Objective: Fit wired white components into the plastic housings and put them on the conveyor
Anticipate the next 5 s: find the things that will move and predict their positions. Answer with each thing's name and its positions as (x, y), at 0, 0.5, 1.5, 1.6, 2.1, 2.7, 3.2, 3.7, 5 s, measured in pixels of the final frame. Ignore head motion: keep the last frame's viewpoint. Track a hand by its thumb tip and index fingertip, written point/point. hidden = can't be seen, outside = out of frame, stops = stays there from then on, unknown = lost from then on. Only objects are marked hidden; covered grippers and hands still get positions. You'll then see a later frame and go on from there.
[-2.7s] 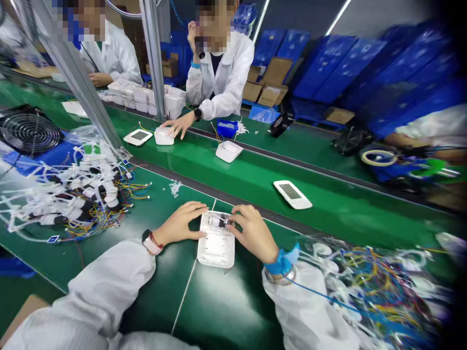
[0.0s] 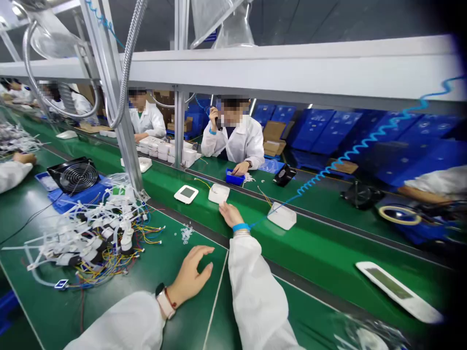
white plastic housing: (219, 194) (214, 166) stops
wired white pump with tubes: hidden hidden (121, 240) (121, 240) (122, 242) (225, 275) (252, 286) (252, 292) (242, 277)
left hand: (209, 265)/(215, 251) (211, 268)/(217, 258) (200, 258)/(205, 251) (177, 238)/(181, 234) (122, 234)/(123, 231) (238, 267)/(236, 256) (267, 275)/(265, 267) (268, 279)/(267, 275) (266, 288)/(270, 286)
right hand: (223, 200)/(221, 200) (205, 211)/(203, 207) (214, 215)/(214, 219) (213, 224)/(213, 227) (215, 258)/(214, 260) (274, 272)/(272, 279) (267, 271)/(265, 273) (263, 273)/(265, 276) (255, 210)/(244, 207)

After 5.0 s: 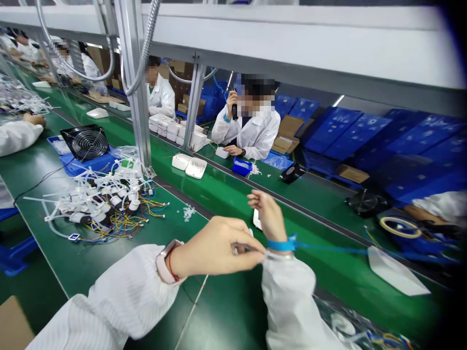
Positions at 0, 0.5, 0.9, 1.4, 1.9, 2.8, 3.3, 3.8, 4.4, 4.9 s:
white plastic housing: (196, 168) (196, 168) (215, 186) (224, 194) (224, 213) (224, 259) (224, 259) (227, 256) stops
wired white pump with tubes: (244, 251) (248, 265) (252, 277) (270, 287) (261, 262) (236, 254) (227, 236) stops
right hand: (262, 197)/(251, 194) (200, 184)/(201, 178) (221, 188)/(223, 186) (232, 203)/(231, 201) unknown

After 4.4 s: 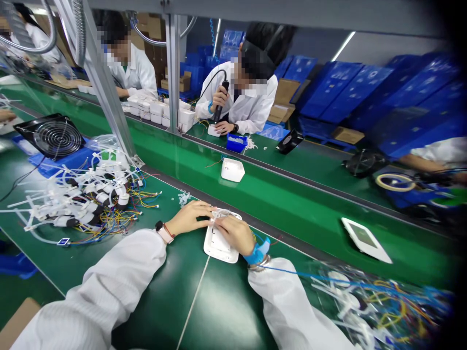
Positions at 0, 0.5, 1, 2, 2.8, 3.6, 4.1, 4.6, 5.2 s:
left hand: (213, 224)/(215, 220) (212, 222)/(215, 219) (214, 227)/(214, 224) (212, 222)/(212, 220) (217, 242)/(220, 220) (214, 232)/(218, 221) stops
right hand: (217, 225)/(214, 225) (218, 218)/(214, 217) (217, 224)/(216, 225) (215, 225)/(213, 224) (221, 231)/(217, 231) (245, 220)/(243, 222) (238, 229)/(238, 228) (236, 230)/(234, 232) (235, 235)/(234, 234)

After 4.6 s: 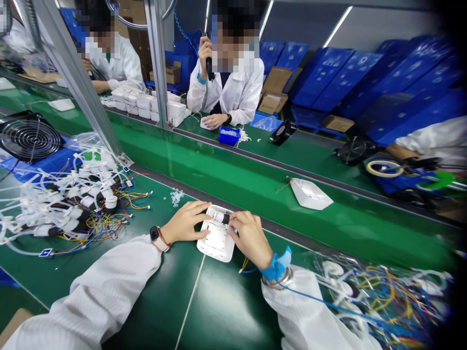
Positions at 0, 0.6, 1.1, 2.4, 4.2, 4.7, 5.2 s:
white plastic housing: (217, 234) (214, 234) (216, 241) (200, 131) hidden hidden (242, 127)
wired white pump with tubes: (221, 217) (221, 218) (223, 224) (202, 128) hidden hidden hidden
left hand: (208, 231)/(212, 220) (208, 231)/(212, 222) (206, 231)/(216, 222) (205, 207)/(202, 185) unknown
right hand: (230, 228)/(228, 229) (230, 233)/(229, 231) (230, 223)/(227, 215) (204, 127)/(203, 127) unknown

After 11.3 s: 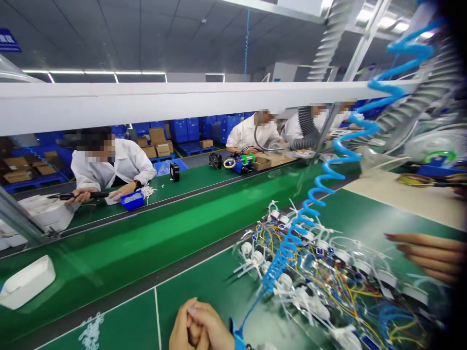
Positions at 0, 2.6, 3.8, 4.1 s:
left hand: (197, 322)/(194, 300) (198, 313)/(190, 296) (196, 330)/(194, 309) (196, 325)/(194, 310)
right hand: (189, 305)/(188, 323) (211, 277)/(206, 294) (200, 289)/(199, 296) (200, 288)/(200, 296)

